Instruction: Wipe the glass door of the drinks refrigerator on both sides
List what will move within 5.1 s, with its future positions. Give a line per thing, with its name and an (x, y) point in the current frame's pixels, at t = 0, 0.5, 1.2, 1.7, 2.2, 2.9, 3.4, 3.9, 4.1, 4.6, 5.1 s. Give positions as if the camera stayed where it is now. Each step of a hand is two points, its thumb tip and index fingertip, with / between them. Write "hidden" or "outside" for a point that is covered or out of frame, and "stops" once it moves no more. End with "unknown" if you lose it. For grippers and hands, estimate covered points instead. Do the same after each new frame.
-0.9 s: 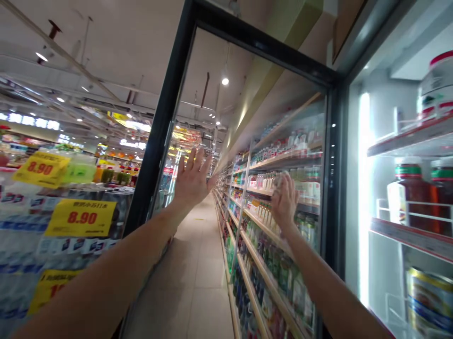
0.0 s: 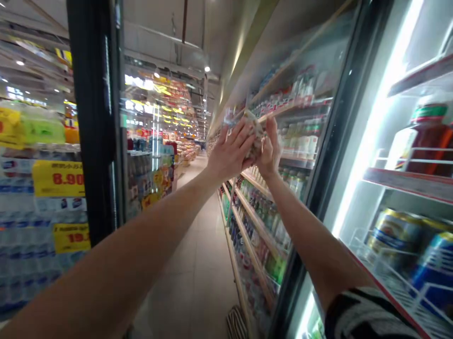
crumpled pale cleaning cloth: (251, 135) (215, 125) (200, 124) (192, 127) (173, 142) (218, 199) (221, 200) (223, 196) (196, 149) (185, 141) (170, 130)
left hand: (255, 160)/(257, 137) (214, 136)/(209, 104) (214, 145)/(211, 119) (207, 151)/(204, 127) (187, 164)/(184, 142) (212, 208)/(223, 192) (214, 210)/(227, 197) (218, 207)/(229, 195) (203, 169)/(209, 151) (194, 162)/(199, 144) (185, 155)/(185, 133)
right hand: (275, 137)/(276, 116) (254, 141)/(259, 122) (249, 145)/(250, 126) (248, 146)/(250, 127) (248, 145)/(248, 130) stops

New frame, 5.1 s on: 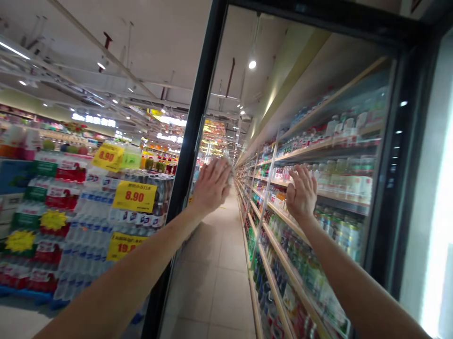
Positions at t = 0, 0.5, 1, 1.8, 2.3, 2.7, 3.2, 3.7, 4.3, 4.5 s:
crumpled pale cleaning cloth: (223, 169) (241, 184) (227, 159) (275, 220) (265, 203) (229, 159) (221, 178) (219, 156) (245, 171) (260, 185)
left hand: (231, 190)/(234, 172) (243, 206)/(251, 190) (238, 180)/(240, 162) (270, 230)/(284, 218) (261, 218)/(274, 203) (239, 180)/(240, 161) (229, 199)/(231, 180) (234, 175)/(231, 155) (252, 191)/(255, 171) (260, 201)/(269, 184)
right hand: (289, 185)/(287, 171) (290, 185)/(288, 171) (289, 185)/(288, 171) (300, 187)/(297, 170) (298, 186)/(293, 172) stops

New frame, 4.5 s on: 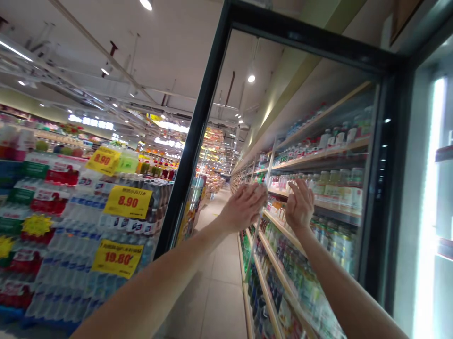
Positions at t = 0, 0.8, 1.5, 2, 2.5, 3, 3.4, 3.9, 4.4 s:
crumpled pale cleaning cloth: (258, 194) (224, 157) (249, 192) (261, 208) (264, 217) (257, 213) (240, 196) (235, 206) (264, 208)
left hand: (258, 210)/(266, 193) (237, 177)/(236, 159) (253, 211)/(259, 192) (261, 224)/(270, 207) (259, 231)/(271, 216) (251, 225)/(263, 211) (240, 217)/(248, 200) (237, 225)/(245, 206) (260, 226)/(270, 209)

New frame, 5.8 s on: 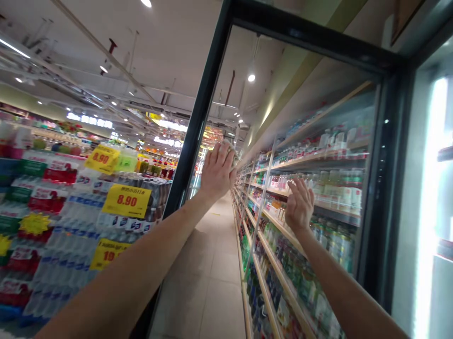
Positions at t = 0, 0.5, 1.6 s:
crumpled pale cleaning cloth: (225, 154) (233, 172) (227, 184)
left hand: (239, 173)/(238, 156) (243, 192)/(246, 174) (234, 202)/(237, 183)

